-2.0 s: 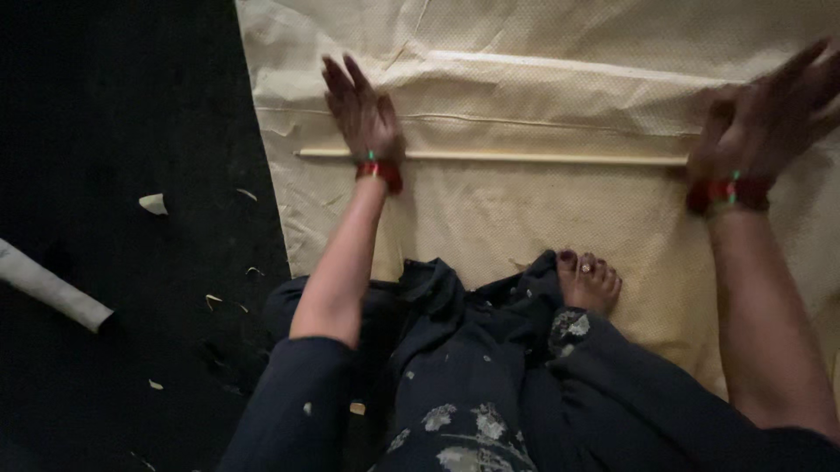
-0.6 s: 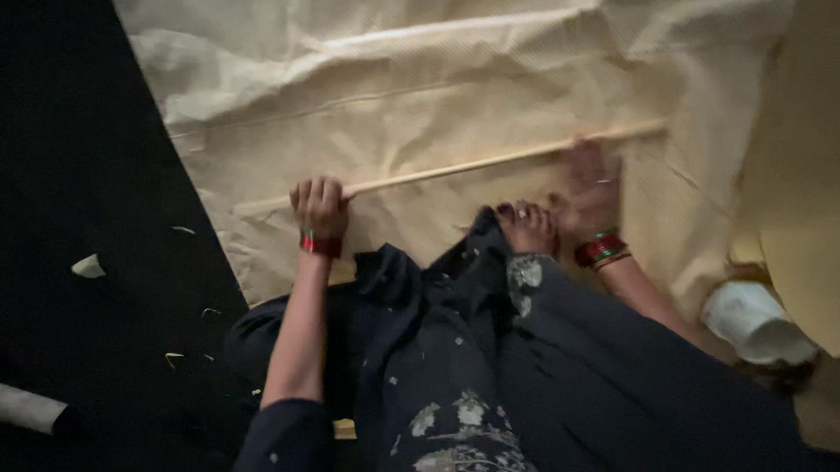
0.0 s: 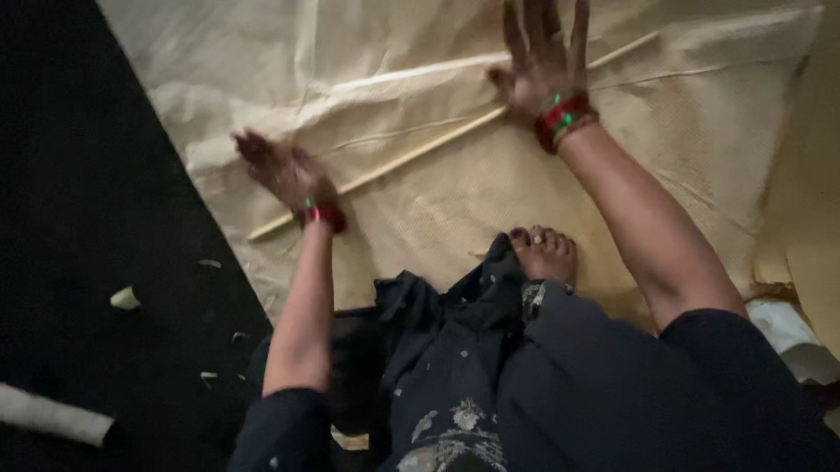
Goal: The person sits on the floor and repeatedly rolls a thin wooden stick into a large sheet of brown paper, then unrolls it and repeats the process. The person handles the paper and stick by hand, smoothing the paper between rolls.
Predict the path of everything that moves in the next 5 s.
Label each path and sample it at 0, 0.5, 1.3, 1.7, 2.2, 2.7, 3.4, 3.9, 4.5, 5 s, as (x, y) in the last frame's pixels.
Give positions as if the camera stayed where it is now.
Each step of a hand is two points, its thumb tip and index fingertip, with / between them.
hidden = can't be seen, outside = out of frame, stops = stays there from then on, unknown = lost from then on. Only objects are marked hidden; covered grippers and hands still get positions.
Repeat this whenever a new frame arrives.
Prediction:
thin rolled paper tube: (453, 135) (466, 194) (454, 166) (456, 215) (439, 182) (461, 212) (458, 204) (543, 165) (530, 141) (387, 311)
left hand: (296, 147)/(250, 132) (409, 226)/(369, 208) (415, 185)/(390, 167) (389, 215)/(352, 200) (367, 154)/(320, 137) (476, 187)/(480, 173) (249, 243)/(231, 229) (622, 189)/(598, 168) (522, 196)/(503, 179) (373, 332)/(363, 335)
right hand: (487, 76)/(512, 5) (547, 176)/(561, 131) (525, 154)/(566, 98) (533, 185)/(574, 135) (515, 118)/(554, 56) (579, 188)/(611, 148) (616, 165)/(641, 123) (755, 1)/outside outside unknown

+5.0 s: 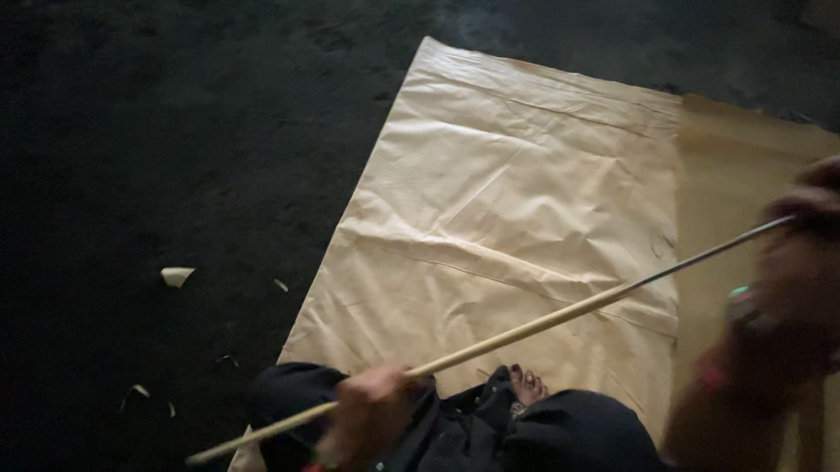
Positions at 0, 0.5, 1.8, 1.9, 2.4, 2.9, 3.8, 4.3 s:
thin rolled paper tube: (440, 364) (226, 333) hidden hidden hidden hidden hidden hidden
thin metal rod: (702, 256) (672, 206) (587, 253) stops
dark wooden bar: hidden (825, 314) (835, 442) (835, 442) (835, 442) (835, 442) outside (785, 385)
large brown paper sheet: (742, 210) (742, 210) (742, 210) (742, 210) outside (780, 391) (544, 274) (458, 241)
left hand: (420, 377)/(406, 380) (233, 361)/(225, 362) (450, 356)/(461, 342) (445, 356)/(458, 341) (488, 370)/(496, 359) (613, 376)/(621, 400) (406, 257)/(407, 263) (297, 225)/(287, 216)
right hand: (733, 229)/(774, 194) (800, 327)/(834, 326) outside outside outside outside (781, 391)/(805, 414) (642, 362)/(653, 367)

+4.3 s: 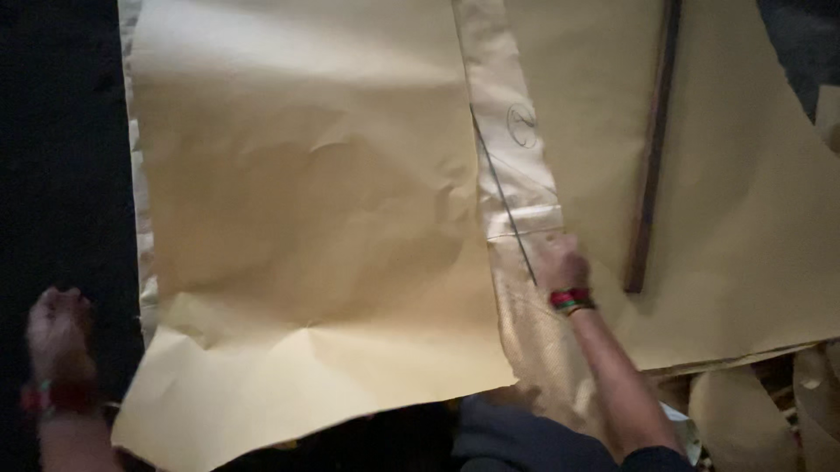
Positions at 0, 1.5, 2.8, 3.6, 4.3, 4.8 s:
thin metal rod: (504, 199) (332, 252) (370, 276) (376, 277) hidden hidden
large brown paper sheet: (315, 210) (328, 304) (382, 183) (357, 169) (349, 175) (354, 199)
left hand: (84, 306)/(65, 300) outside (320, 54)/(323, 30) (339, 298)/(334, 276) (354, 292)/(345, 265) (289, 313)/(268, 303)
right hand: (541, 244)/(552, 242) (463, 232)/(462, 227) (429, 309)/(427, 267) (436, 296)/(442, 258) (410, 286)/(423, 272) (445, 270)/(457, 261)

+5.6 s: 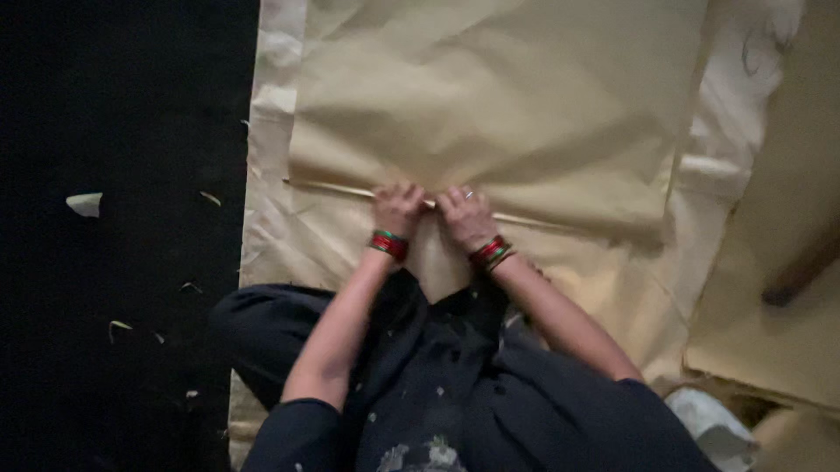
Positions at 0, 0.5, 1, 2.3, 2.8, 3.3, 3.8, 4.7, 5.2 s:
large brown paper sheet: (486, 111) (483, 124) (470, 130) (484, 138) (486, 140) (484, 145) (478, 149) (477, 143) (486, 141)
left hand: (419, 194)/(422, 185) (407, 208)/(401, 193) (347, 211)/(326, 200) (352, 210)/(336, 198) (352, 202)/(345, 201) (422, 222)/(417, 213) (367, 214)/(356, 205) (346, 197)/(343, 196) (377, 205)/(340, 183)
right hand: (449, 212)/(448, 201) (502, 228)/(499, 218) (582, 242)/(608, 236) (569, 246)/(581, 237) (584, 240)/(590, 242) (476, 235)/(472, 215) (546, 248)/(559, 239) (582, 240)/(591, 238) (554, 244)/(598, 221)

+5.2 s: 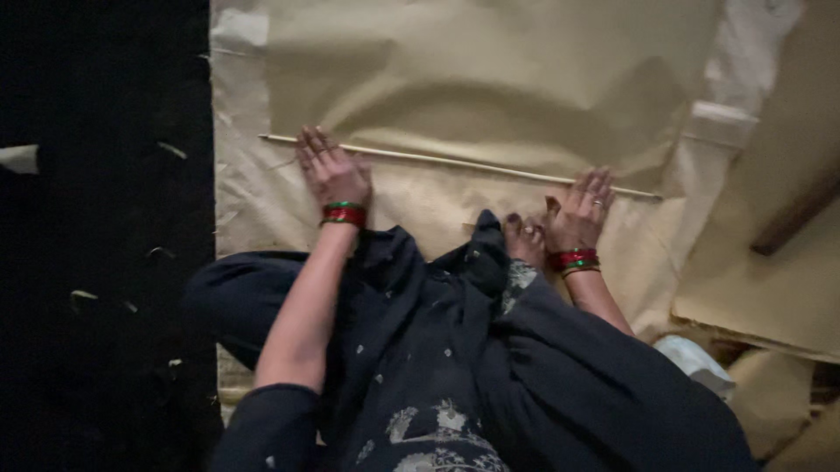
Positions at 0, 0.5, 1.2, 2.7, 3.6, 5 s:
large brown paper sheet: (479, 81) (480, 88) (486, 62) (466, 65) (493, 52) (478, 119)
left hand: (360, 155)/(318, 130) (363, 121)/(312, 93) (432, 145)/(428, 132) (448, 147)/(439, 137) (467, 134)/(458, 118) (456, 162)/(449, 147)
right hand: (547, 194)/(592, 170) (540, 157)/(607, 142) (509, 138)/(560, 103) (531, 72)/(581, 36) (555, 47)/(611, 13) (539, 97)/(592, 63)

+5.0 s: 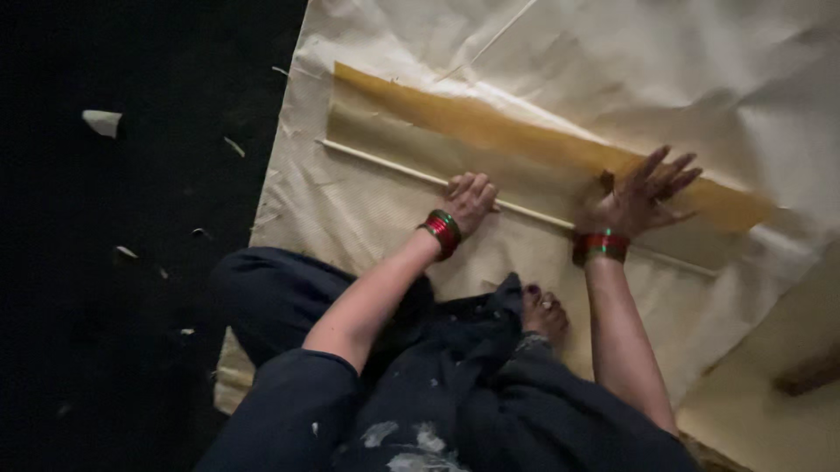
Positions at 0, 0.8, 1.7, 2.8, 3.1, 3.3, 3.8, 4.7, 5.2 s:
large brown paper sheet: (532, 170) (480, 202) (499, 240) (508, 159) (512, 130) (525, 110) (490, 217) (503, 149) (523, 93)
left hand: (499, 206)/(495, 190) (474, 236)/(467, 223) (490, 235)/(486, 211) (493, 116)/(464, 70) (518, 46)/outside (518, 94)/(502, 58) (457, 197)/(462, 178) (473, 83)/(453, 29) (513, 8)/outside
right hand: (600, 164)/(664, 145) (507, 211)/(556, 185) (517, 226)/(561, 205) (546, 86)/(606, 52) (538, 84)/(597, 52) (558, 18)/outside (496, 178)/(541, 151) (493, 110)/(541, 75) (511, 52)/(568, 13)

